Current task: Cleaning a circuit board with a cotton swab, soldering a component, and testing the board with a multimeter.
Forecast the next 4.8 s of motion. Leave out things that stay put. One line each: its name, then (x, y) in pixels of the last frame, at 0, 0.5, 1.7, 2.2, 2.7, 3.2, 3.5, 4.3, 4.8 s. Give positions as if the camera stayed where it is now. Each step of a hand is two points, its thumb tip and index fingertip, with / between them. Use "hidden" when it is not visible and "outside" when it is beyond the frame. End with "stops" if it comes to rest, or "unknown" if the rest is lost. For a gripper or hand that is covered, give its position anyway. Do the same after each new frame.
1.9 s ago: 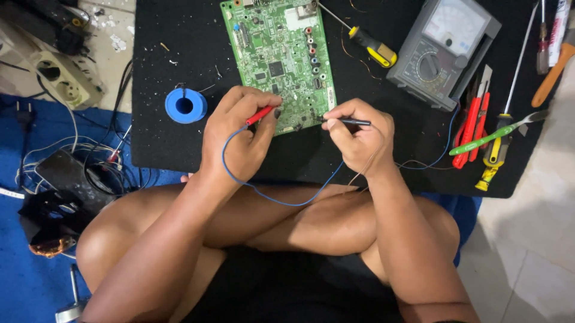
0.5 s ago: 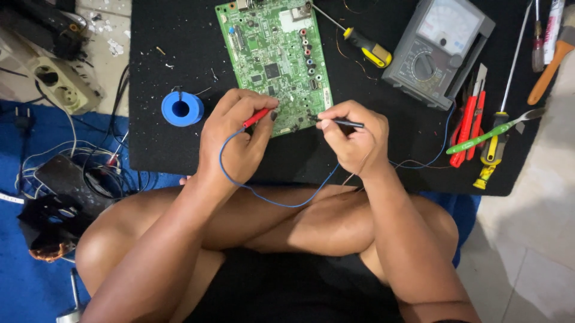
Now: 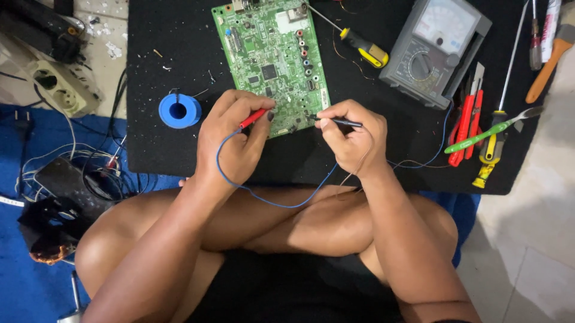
green circuit board: (272, 66) (272, 66) (301, 30) (299, 29) (298, 29) (317, 75) (317, 75) (310, 81) (315, 81)
red multimeter probe: (253, 118) (252, 115) (356, 95) (396, 86) (391, 103) (321, 130) (267, 105) (242, 72) (235, 82)
black multimeter probe: (343, 122) (368, 107) (380, 119) (404, 118) (403, 126) (356, 133) (371, 119) (351, 135) (381, 128)
left hand: (267, 113)/(274, 105) (267, 111)/(274, 101) (269, 52)/(241, 8) (278, 71)/(249, 13) (277, 68)/(268, 57) (336, 166)/(341, 111) (288, 102)/(304, 84) (253, 76)/(260, 55) (258, 89)/(244, 56)
right hand: (319, 117)/(316, 117) (352, 102)/(348, 100) (359, 102)/(362, 92) (394, 100)/(396, 88) (388, 111)/(397, 104) (340, 129)/(346, 119) (342, 113)/(361, 102) (335, 136)/(348, 123) (366, 125)/(372, 110)

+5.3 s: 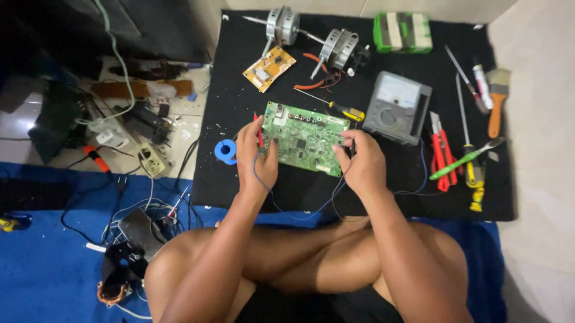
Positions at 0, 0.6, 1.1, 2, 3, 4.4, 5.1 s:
red multimeter probe: (260, 134) (250, 142) (262, 146) (268, 145) stops
black multimeter probe: (351, 149) (361, 143) (351, 149) (308, 154) stops
left hand: (271, 139)/(261, 115) (264, 146)/(256, 126) (267, 150)/(268, 131) (277, 148)/(278, 142) stops
right hand: (333, 149)/(344, 137) (344, 146)/(346, 138) (337, 146)/(336, 131) (304, 154)/(299, 148) stops

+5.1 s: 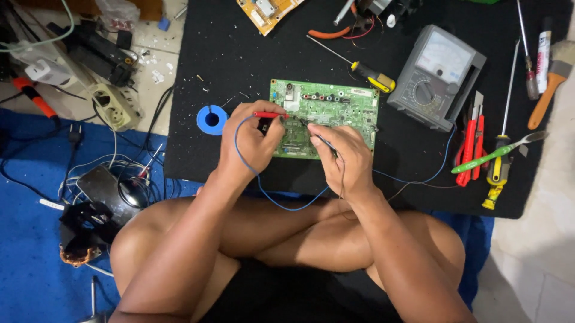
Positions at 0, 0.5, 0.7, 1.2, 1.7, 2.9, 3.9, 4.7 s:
red multimeter probe: (270, 115) (269, 115) (269, 115) (269, 115) (271, 118) (272, 118) (280, 125) (287, 127)
black multimeter probe: (323, 139) (322, 139) (322, 139) (322, 138) (323, 139) (328, 137) (347, 139) (347, 140)
left hand: (275, 121)/(282, 115) (275, 121)/(281, 115) (275, 122)/(283, 115) (276, 122)/(283, 115) (279, 126)/(284, 118) (280, 124)/(287, 114) (287, 132)/(292, 123) (292, 133)/(298, 125)
right hand: (314, 135)/(309, 126) (316, 136)/(310, 127) (314, 137)/(310, 128) (316, 136)/(311, 128) (316, 137)/(312, 128) (320, 136)/(317, 128) (333, 131)/(332, 128) (330, 131)/(329, 128)

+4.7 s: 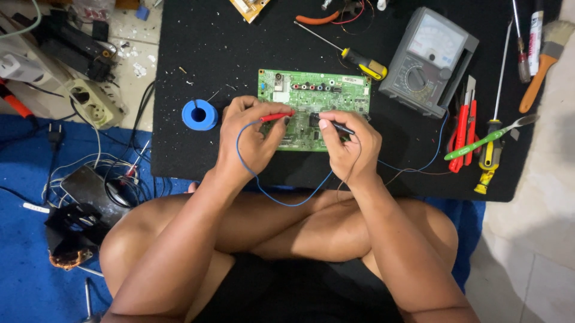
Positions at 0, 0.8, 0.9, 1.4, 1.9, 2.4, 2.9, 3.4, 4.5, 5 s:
red multimeter probe: (276, 116) (276, 115) (275, 116) (274, 113) (271, 114) (274, 116) (274, 117) (275, 117) (280, 126) (280, 127)
left hand: (282, 122)/(287, 113) (282, 122)/(288, 113) (283, 121)/(289, 112) (281, 123)/(287, 113) (279, 120)/(283, 112) (282, 125)/(286, 118) (283, 125)/(286, 118) (284, 126)/(287, 118) (288, 137)/(292, 127) (288, 135)/(293, 126)

